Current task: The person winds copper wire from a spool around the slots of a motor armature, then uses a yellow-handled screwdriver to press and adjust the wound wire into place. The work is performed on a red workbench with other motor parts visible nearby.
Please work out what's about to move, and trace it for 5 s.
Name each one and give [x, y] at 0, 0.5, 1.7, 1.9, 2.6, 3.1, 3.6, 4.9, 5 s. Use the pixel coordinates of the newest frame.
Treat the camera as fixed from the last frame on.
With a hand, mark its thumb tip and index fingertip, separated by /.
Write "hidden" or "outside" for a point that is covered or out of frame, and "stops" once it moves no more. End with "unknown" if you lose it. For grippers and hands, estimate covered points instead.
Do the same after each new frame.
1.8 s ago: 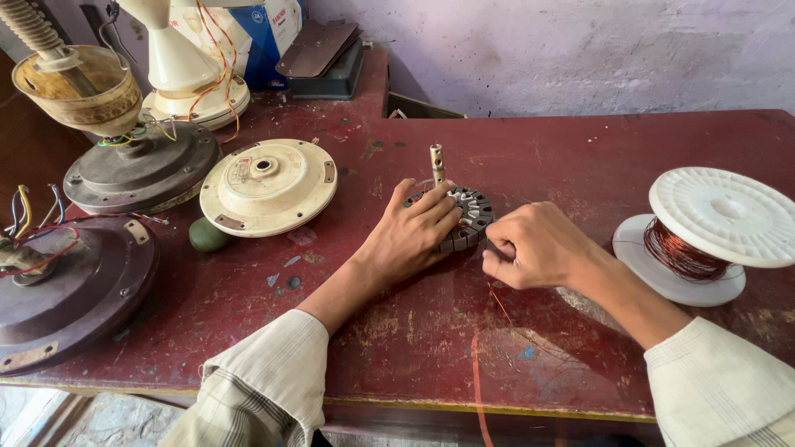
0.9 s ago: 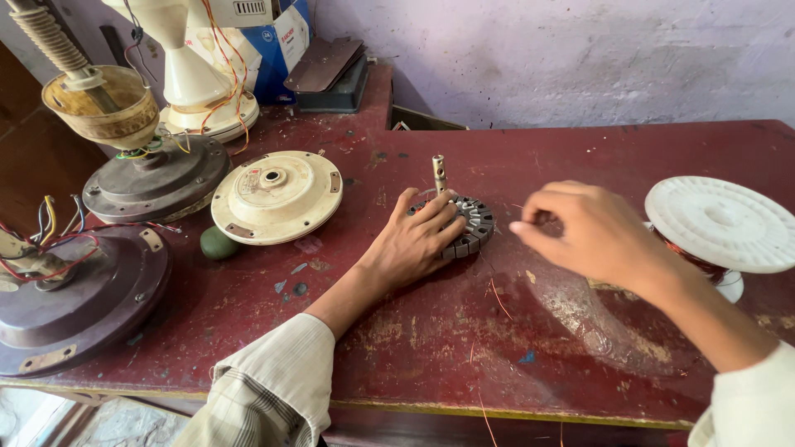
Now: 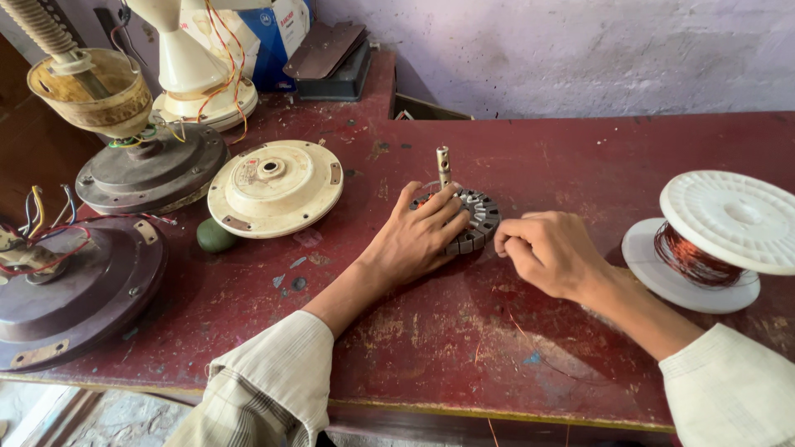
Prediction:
white spool of copper wire: [713, 243] [713, 243] [656, 226] [627, 215] [565, 169] [576, 165] [513, 136] [454, 75] [455, 71]
loose copper wire strand: [497, 255] [485, 264] [547, 209] [547, 209] [547, 209] [547, 209] hidden [526, 139] [531, 138]
left hand: [454, 256]/[463, 212] [456, 258]/[463, 211] [470, 253]/[459, 206] [471, 250]/[461, 209] [456, 216]/[460, 175] [477, 170]/[465, 142] [413, 102]/[439, 106] [349, 81]/[386, 67] [349, 82]/[387, 68]
right hand: [509, 238]/[501, 248] [485, 261]/[500, 276] [673, 194]/[713, 157] [637, 187]/[658, 134] [515, 195]/[505, 166] [498, 205]/[514, 183] [501, 229]/[538, 188] [545, 158]/[556, 197] [551, 158]/[567, 198]

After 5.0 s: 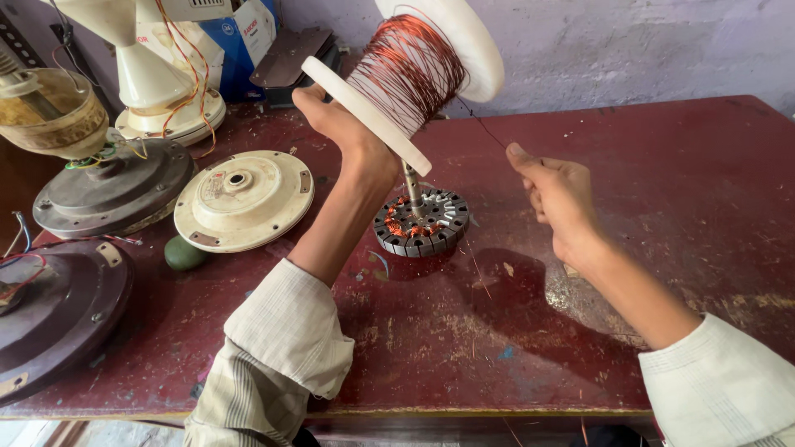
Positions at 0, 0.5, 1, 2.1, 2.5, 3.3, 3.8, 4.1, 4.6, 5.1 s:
white spool of copper wire: [406, 75] [461, 111] [555, 122] [471, 262] [521, 247] [410, 177] [459, 255] [462, 193] [421, 132] [448, 272]
loose copper wire strand: [493, 137] [478, 250] [478, 250] [531, 216] [541, 184] [518, 178] [496, 186] [491, 186] [482, 186] [505, 183]
left hand: [306, 91]/[344, 74] [362, 105]/[396, 113] [436, 124]/[471, 119] [494, 163]/[504, 172] [491, 127]/[513, 168] [437, 92]/[404, 125] [466, 140]/[467, 177] [423, 95]/[422, 137] [382, 70]/[362, 101] [474, 139]/[466, 179]
right hand: [514, 154]/[533, 193] [502, 192]/[501, 137] [559, 145]/[515, 122] [552, 221]/[581, 220] [538, 170]/[545, 200] [523, 169]/[521, 174] [497, 187]/[484, 199] [472, 212]/[473, 189] [495, 189]/[491, 197] [521, 168]/[508, 171]

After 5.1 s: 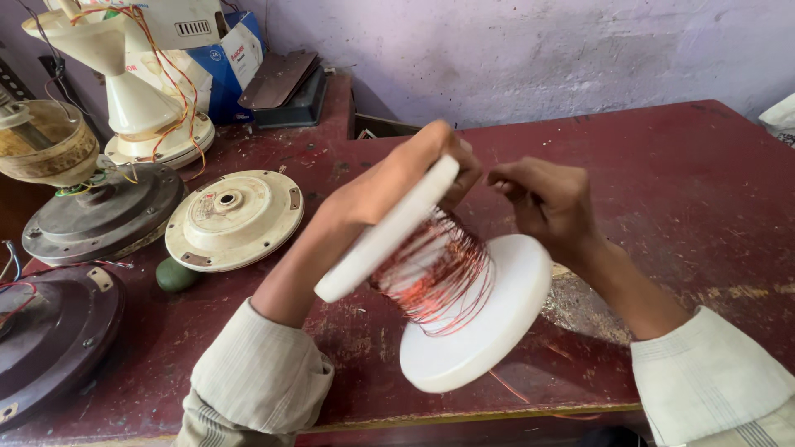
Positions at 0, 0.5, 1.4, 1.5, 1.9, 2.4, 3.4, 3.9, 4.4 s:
white spool of copper wire: [435, 273] [385, 121] [421, 160] [401, 175] [408, 239] [447, 283] [378, 126] [445, 305] [509, 291]
loose copper wire strand: [486, 186] [455, 198] [469, 228] [472, 219] [461, 234] [516, 245] [448, 213] [502, 181] [518, 172]
left hand: [454, 146]/[449, 184] [322, 89]/[309, 111] [437, 131]/[402, 139] [439, 139]/[399, 145] [430, 150]/[412, 182] [472, 148]/[452, 194] [359, 72]/[337, 99] [484, 178]/[466, 204] [521, 206]/[525, 190]
right hand: [500, 172]/[489, 175] [453, 213]/[449, 227] [456, 216]/[448, 218] [462, 221]/[456, 211] [465, 228]/[472, 221] [546, 221]/[537, 215] [461, 217]/[470, 248] [510, 170]/[504, 172] [501, 176]/[497, 168]

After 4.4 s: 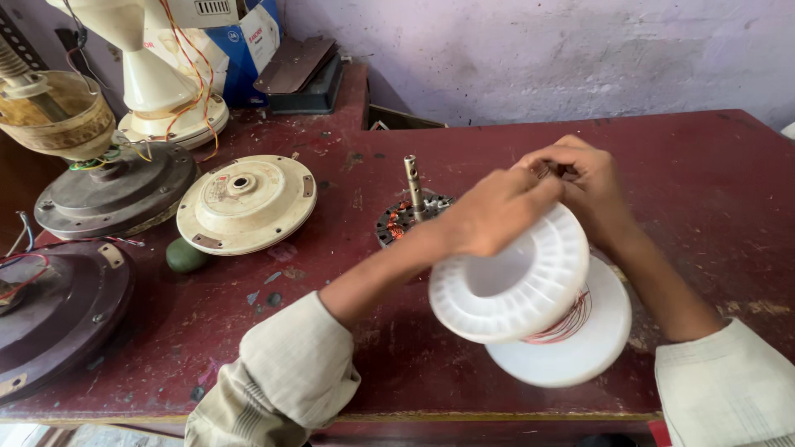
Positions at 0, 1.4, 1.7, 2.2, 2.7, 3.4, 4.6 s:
slotted motor armature with shaft: [416, 215] [416, 215] [434, 224] [433, 225] [432, 224] [428, 228] [423, 221]
white spool of copper wire: [530, 291] [568, 274] [561, 286] [611, 248] stops
loose copper wire strand: [547, 171] hidden hidden hidden [459, 234] [472, 249] [462, 244]
left hand: [549, 206]/[554, 189] [432, 217]/[395, 170] [444, 231]/[416, 201] [427, 222]/[417, 193] [427, 215]/[417, 204] [417, 212]/[399, 195] outside
right hand: [529, 174]/[525, 167] [563, 181]/[550, 155] [603, 337]/[537, 223] [587, 269]/[580, 174] [439, 254]/[459, 224] [473, 253]/[476, 236] [462, 251]/[467, 226]

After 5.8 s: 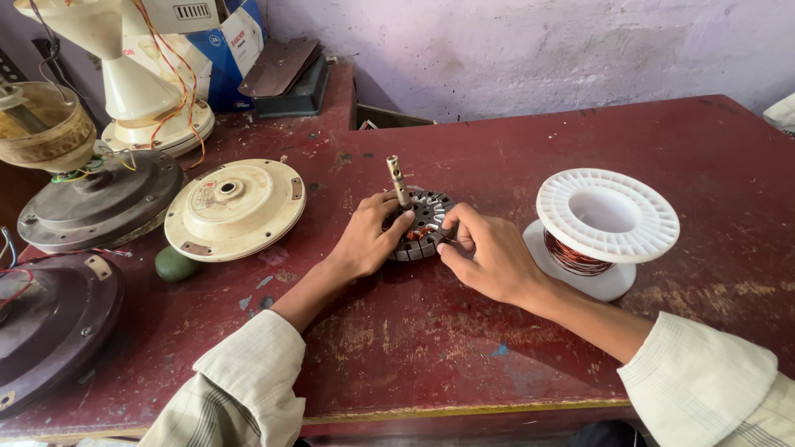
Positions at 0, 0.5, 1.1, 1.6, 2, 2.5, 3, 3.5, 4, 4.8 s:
loose copper wire strand: [441, 238] [443, 227] [448, 235] [442, 257] [469, 250] [462, 252] [448, 253] [457, 243] [464, 226] [432, 228]
right hand: [443, 249]/[448, 233] [452, 231]/[450, 231] [462, 238]/[462, 236] [454, 262]/[464, 270] [483, 251]/[495, 270] [474, 252]/[480, 258] [447, 251]/[454, 265] [460, 244]/[483, 271] [473, 229]/[491, 260] [466, 224]/[447, 239]

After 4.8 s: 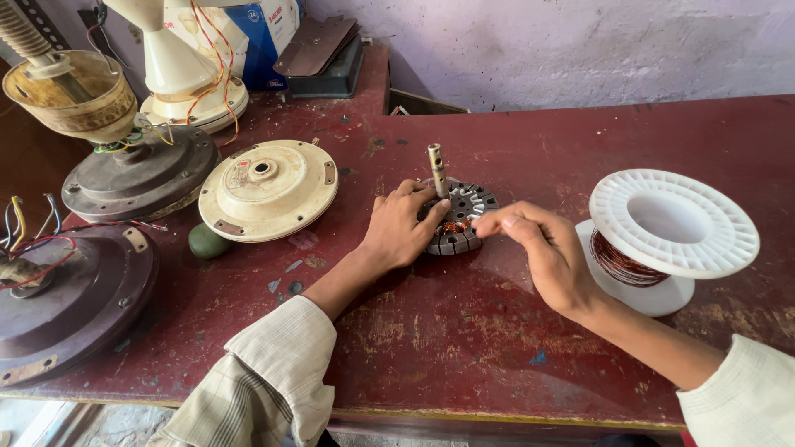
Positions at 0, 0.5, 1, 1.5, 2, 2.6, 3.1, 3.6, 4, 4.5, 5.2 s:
slotted motor armature with shaft: [453, 216] [455, 215] [456, 215] [457, 215] [455, 216] [455, 219] [445, 214] [407, 200] stops
loose copper wire strand: [475, 225] [486, 240] [492, 243] [489, 230] [458, 304] [452, 300] [446, 301] [488, 216] [486, 223] [504, 195] [475, 215]
left hand: [443, 204]/[435, 193] [443, 204]/[437, 194] [443, 205]/[438, 193] [444, 205]/[439, 192] [445, 205]/[437, 194] [460, 221]/[434, 203] [444, 203]/[440, 185] [409, 180]/[373, 180] [487, 226]/[483, 221] [454, 204]/[428, 232] [463, 206]/[455, 237]
right hand: [512, 223]/[489, 237] [492, 249]/[522, 268] [498, 247]/[506, 232] [492, 238]/[501, 250] [465, 316]/[485, 327] [454, 321]/[468, 322] [456, 314]/[468, 322] [496, 219]/[497, 225] [492, 221]/[491, 221] [521, 192]/[521, 192] [483, 227]/[483, 221]

